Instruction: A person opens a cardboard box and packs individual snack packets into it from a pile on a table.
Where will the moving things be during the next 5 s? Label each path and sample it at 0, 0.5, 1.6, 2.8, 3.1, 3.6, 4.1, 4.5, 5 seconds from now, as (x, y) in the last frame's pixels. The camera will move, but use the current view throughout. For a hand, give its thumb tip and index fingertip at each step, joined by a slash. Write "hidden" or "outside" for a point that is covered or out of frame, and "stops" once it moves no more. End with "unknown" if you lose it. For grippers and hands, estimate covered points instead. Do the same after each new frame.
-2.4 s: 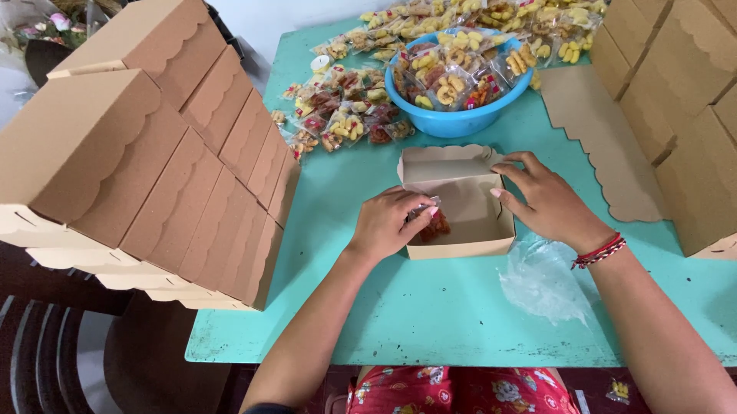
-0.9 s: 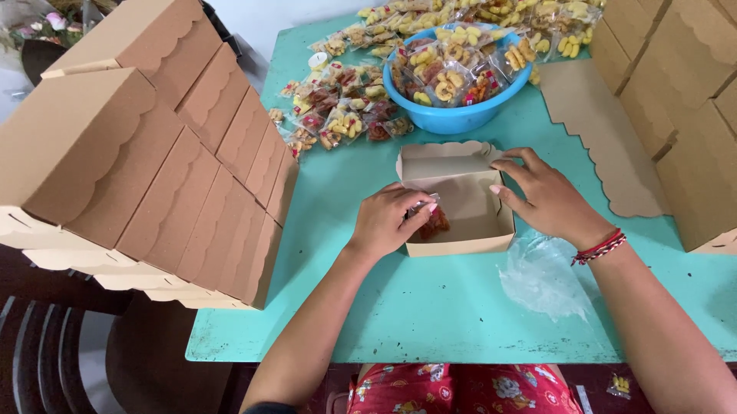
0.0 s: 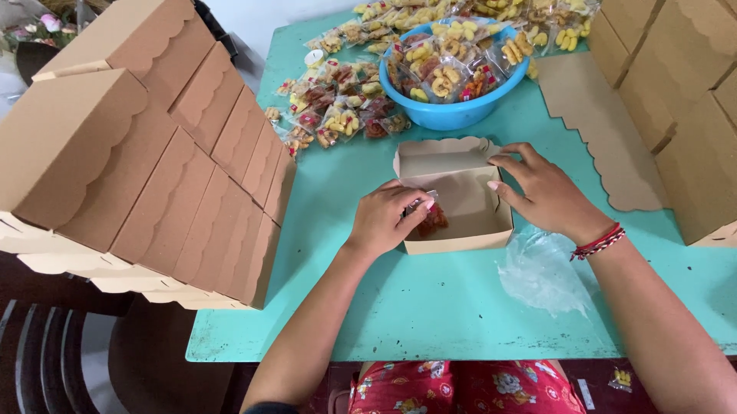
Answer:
yellow snack packet: (326, 136) (326, 136) (326, 136) hidden hidden hidden hidden hidden (344, 133)
left hand: (429, 202)/(428, 204) (428, 201)/(427, 205) (408, 190)/(411, 191) (369, 147)/(353, 131) (361, 140)/(330, 107) (353, 142)/(329, 115) (349, 146)/(339, 132) (348, 140)/(343, 131) (347, 131)/(344, 124)

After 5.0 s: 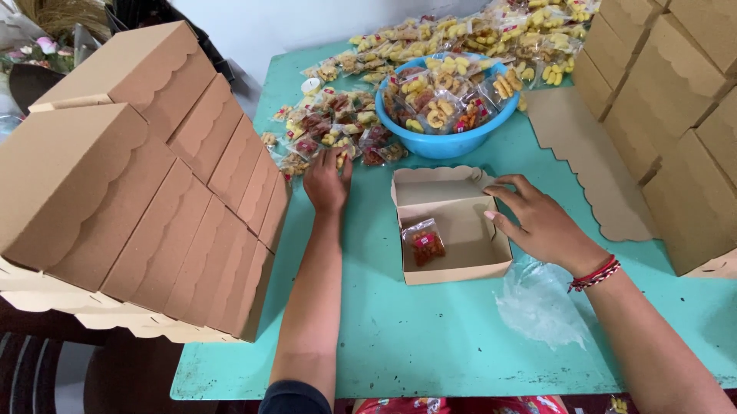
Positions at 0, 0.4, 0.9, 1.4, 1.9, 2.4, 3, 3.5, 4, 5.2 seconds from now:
yellow snack packet: (341, 159) (337, 157) (337, 161) (332, 162) (332, 163) (358, 168) (372, 177) (374, 181) (374, 186) (362, 172)
left hand: (344, 157)/(341, 151) (339, 154)/(338, 149) (341, 155)/(337, 148) (337, 159)/(331, 153) (339, 157)/(333, 156) (340, 159)/(335, 143) (374, 178)/(367, 157) (383, 190)/(377, 166) (386, 193)/(378, 165) (390, 184)/(355, 159)

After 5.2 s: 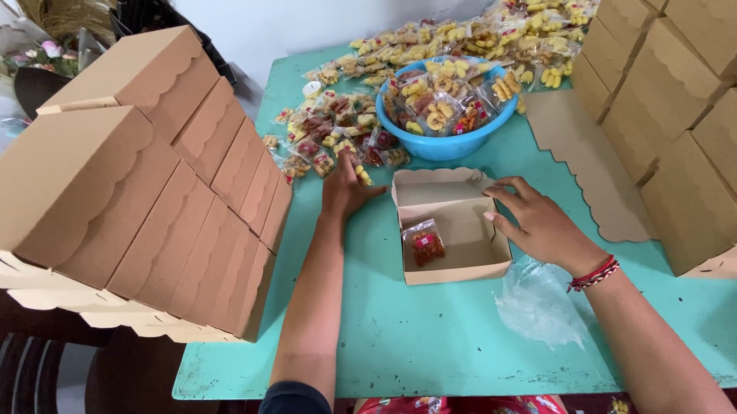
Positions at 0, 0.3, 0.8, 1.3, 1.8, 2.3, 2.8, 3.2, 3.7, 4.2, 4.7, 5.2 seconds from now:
yellow snack packet: (362, 174) (361, 172) (365, 170) (362, 168) (364, 167) (358, 155) (419, 158) (463, 228) (455, 235) stops
left hand: (389, 185)/(355, 161) (376, 182)/(353, 161) (380, 181)/(354, 160) (372, 179)/(354, 157) (375, 179)/(353, 154) (367, 162)/(350, 135) (428, 184)/(417, 139) (466, 252)/(459, 214) (447, 255)/(449, 218) (440, 245)/(449, 217) (432, 239)/(442, 221) (431, 237)/(432, 234)

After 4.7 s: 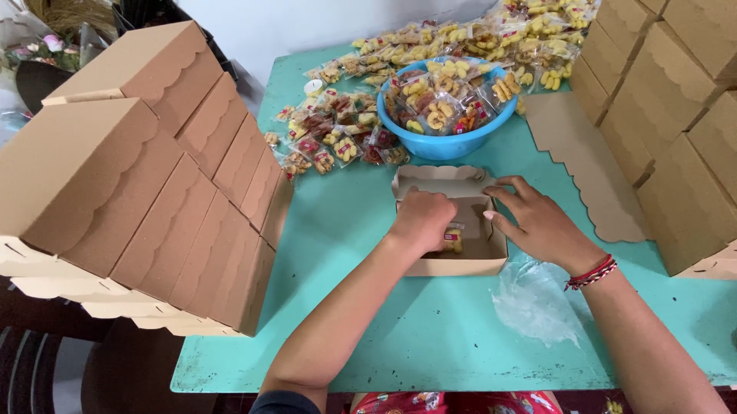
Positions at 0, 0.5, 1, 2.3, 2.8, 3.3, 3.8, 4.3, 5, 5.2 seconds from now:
tan snack packet: (396, 155) (396, 155) (396, 155) (396, 155) (395, 157) (386, 167) (383, 179) (384, 183) (381, 179) (377, 175)
left hand: (432, 239)/(442, 221) (431, 237)/(432, 234) (425, 223)/(419, 206) (393, 190)/(387, 170) (397, 191)/(397, 169) (379, 174)/(378, 163) (363, 172)/(370, 168) (394, 188)/(386, 168) (389, 183)/(382, 174) (384, 175)/(379, 166)

